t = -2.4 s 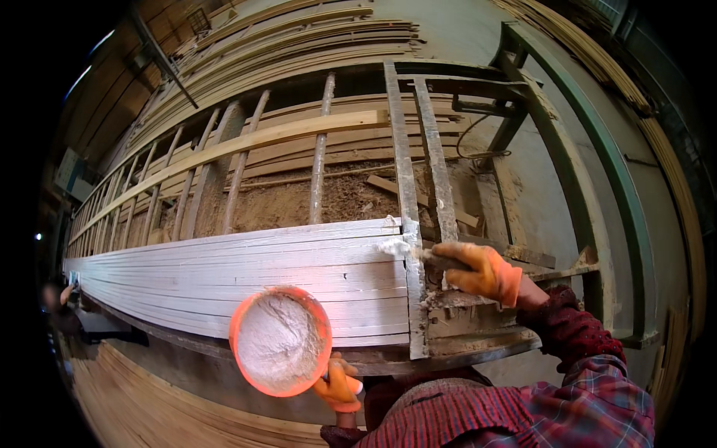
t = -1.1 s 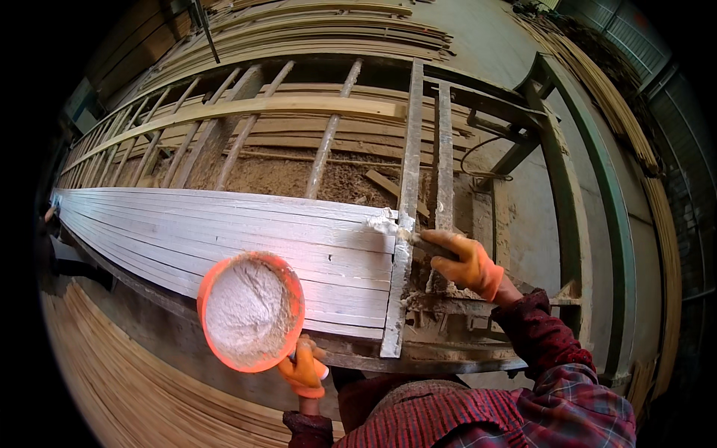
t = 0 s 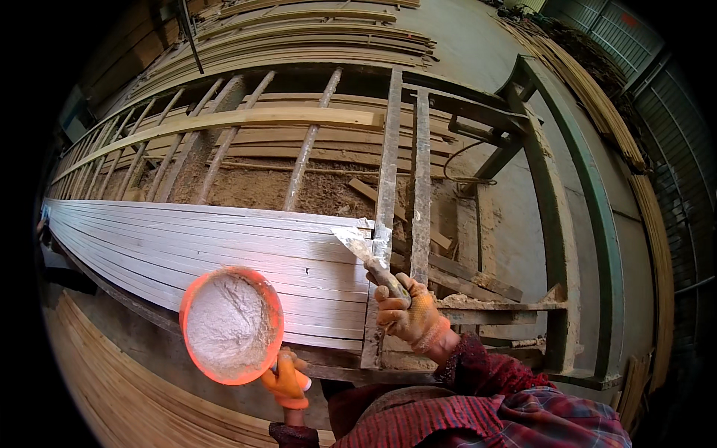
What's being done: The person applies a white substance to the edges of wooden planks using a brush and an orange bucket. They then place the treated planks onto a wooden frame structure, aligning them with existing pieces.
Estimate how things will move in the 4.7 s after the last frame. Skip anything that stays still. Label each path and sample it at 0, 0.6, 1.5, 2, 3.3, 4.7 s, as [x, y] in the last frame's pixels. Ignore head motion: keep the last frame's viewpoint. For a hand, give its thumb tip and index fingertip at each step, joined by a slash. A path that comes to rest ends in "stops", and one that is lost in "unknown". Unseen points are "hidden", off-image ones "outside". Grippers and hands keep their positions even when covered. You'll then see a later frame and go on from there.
orange glue bucket with handle: [231, 325] [233, 326] [235, 322] [236, 326] [239, 314] [159, 369]
glue spreader knife: [367, 258] [374, 232] [392, 318] [399, 334] [371, 224] [364, 355]
left hand: [284, 356]/[283, 352] [285, 355]/[285, 351] [286, 351]/[284, 344] [285, 354]/[287, 349] [289, 353]/[293, 350] [182, 372]/[184, 369]
right hand: [398, 275]/[379, 276] [399, 265]/[397, 242] [441, 338]/[415, 319] [448, 343]/[428, 338] [395, 256]/[387, 235] [364, 388]/[353, 382]

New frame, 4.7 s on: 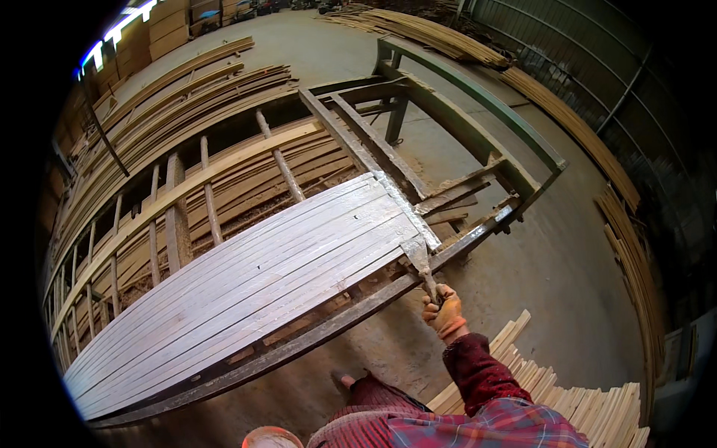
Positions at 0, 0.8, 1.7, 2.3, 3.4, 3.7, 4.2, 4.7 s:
orange glue bucket with handle: [272, 439] [263, 438] outside hidden hidden hidden hidden hidden
glue spreader knife: [421, 262] [402, 274] hidden hidden hidden hidden hidden hidden
bundle of four glue-edged planks: [207, 263] [207, 263] [207, 263] [118, 354] [129, 336] [106, 328] [104, 329] [97, 336]
left hand: [295, 420]/[294, 417] [283, 428]/[283, 427] outside [145, 430]/[149, 427] [132, 441]/[137, 436] [132, 441]/[141, 442] [131, 436]/[140, 438] [126, 430]/[137, 437]
right hand: [440, 285]/[430, 287] [412, 297]/[413, 287] [152, 412]/[142, 407] [145, 312]/[156, 312] [146, 301]/[154, 306] [99, 281]/[102, 282] [131, 333]/[135, 326] [135, 337]/[141, 323]

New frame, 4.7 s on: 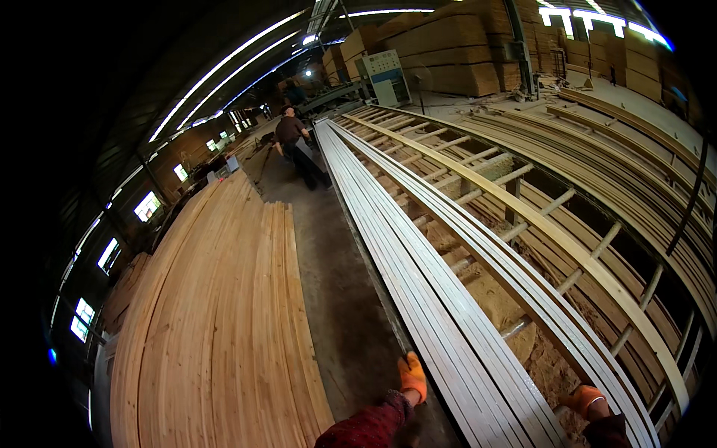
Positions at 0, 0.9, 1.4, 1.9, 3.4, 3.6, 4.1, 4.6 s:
bundle of four glue-edged planks: [515, 274] [554, 310] [578, 340] [575, 330] [639, 300] [637, 312] [618, 280] [615, 248]
left hand: [412, 353]/[403, 356] [441, 344]/[439, 364] [485, 421]/[480, 436] [517, 295]/[521, 301] [581, 301]/[575, 304] [579, 314]/[575, 318] [570, 335]/[572, 338] [562, 329]/[562, 332]
right hand: [563, 402]/[578, 406] [568, 397]/[569, 397] [569, 394]/[572, 396] [582, 382]/[579, 393] [650, 346]/[645, 341] [627, 383]/[618, 375] [621, 337]/[636, 323] [581, 361]/[580, 340]

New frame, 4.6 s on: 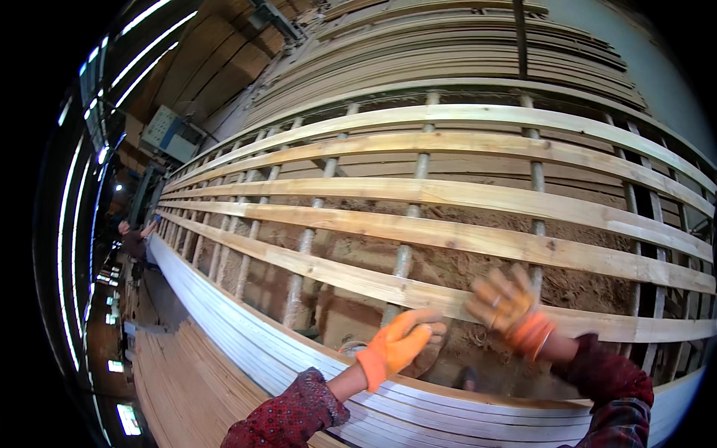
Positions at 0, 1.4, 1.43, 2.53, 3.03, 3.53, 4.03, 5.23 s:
bundle of glue-edged planks: [392, 398] [356, 316] [358, 324] [416, 321] [412, 329] [416, 330] [440, 347] [545, 220]
left hand: [426, 328]/[436, 316] [343, 429]/[360, 420] [346, 424]/[363, 414] [337, 392]/[358, 391] [378, 404]/[396, 407] [385, 404]/[398, 403] [404, 404]/[422, 411] [446, 237]/[457, 246]
right hand: [494, 312]/[469, 301] [562, 288]/[557, 294] [570, 275]/[565, 279] [528, 369]/[526, 351] [529, 358]/[524, 339] [479, 424]/[470, 410] [520, 366]/[530, 333] [521, 274]/[517, 213]

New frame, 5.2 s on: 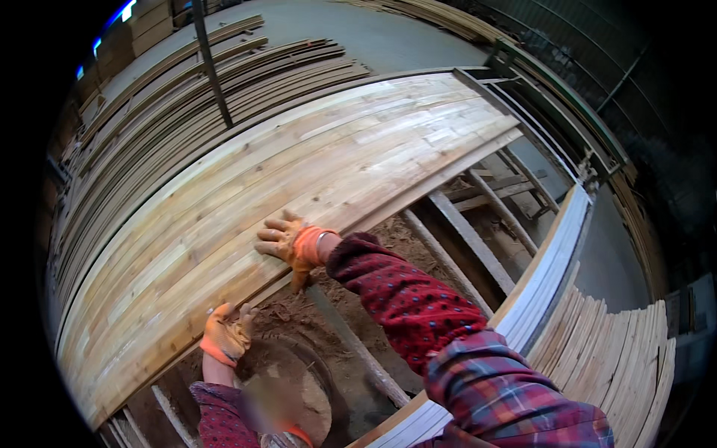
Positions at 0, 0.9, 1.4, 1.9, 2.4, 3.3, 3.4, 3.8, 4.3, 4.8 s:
bundle of glue-edged planks: [291, 230] [166, 339] [157, 351] stops
bundle of glue-edged planks: [527, 308] [527, 308] outside [310, 438] [234, 388] [279, 427] [280, 432] [283, 443] [288, 433] [312, 423]
left hand: [228, 303]/[241, 304] [290, 430]/[308, 421] outside outside [251, 402]/[260, 400] outside/[255, 443] outside outside outside outside
right hand: [298, 285]/[260, 244] [321, 292]/[291, 272] outside/[367, 446] [455, 378]/[460, 380] [388, 317]/[384, 311] [435, 352]/[435, 341] [451, 361]/[446, 365] [435, 407]/[420, 401] [400, 431]/[379, 403] [373, 409]/[353, 377]

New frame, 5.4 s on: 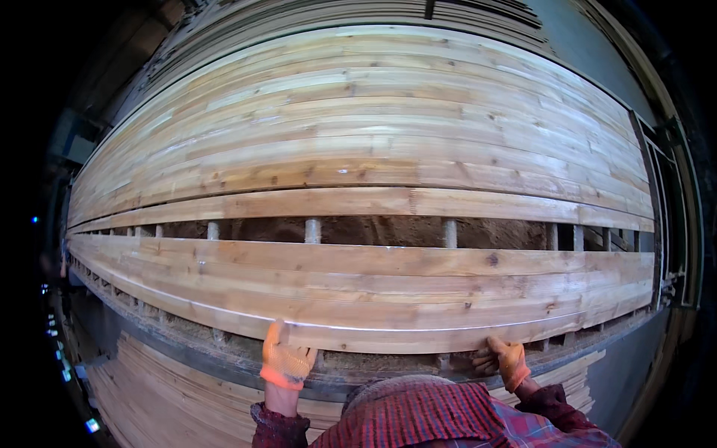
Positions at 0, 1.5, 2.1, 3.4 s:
bundle of glue-edged planks: [356, 293] [206, 139] stops
left hand: [280, 321]/[296, 314] [223, 420]/[229, 416] [169, 395]/[175, 394] [103, 354]/[105, 354]
right hand: [491, 341]/[481, 352] [219, 388]/[218, 380] [161, 339]/[163, 335] [107, 298]/[109, 296]

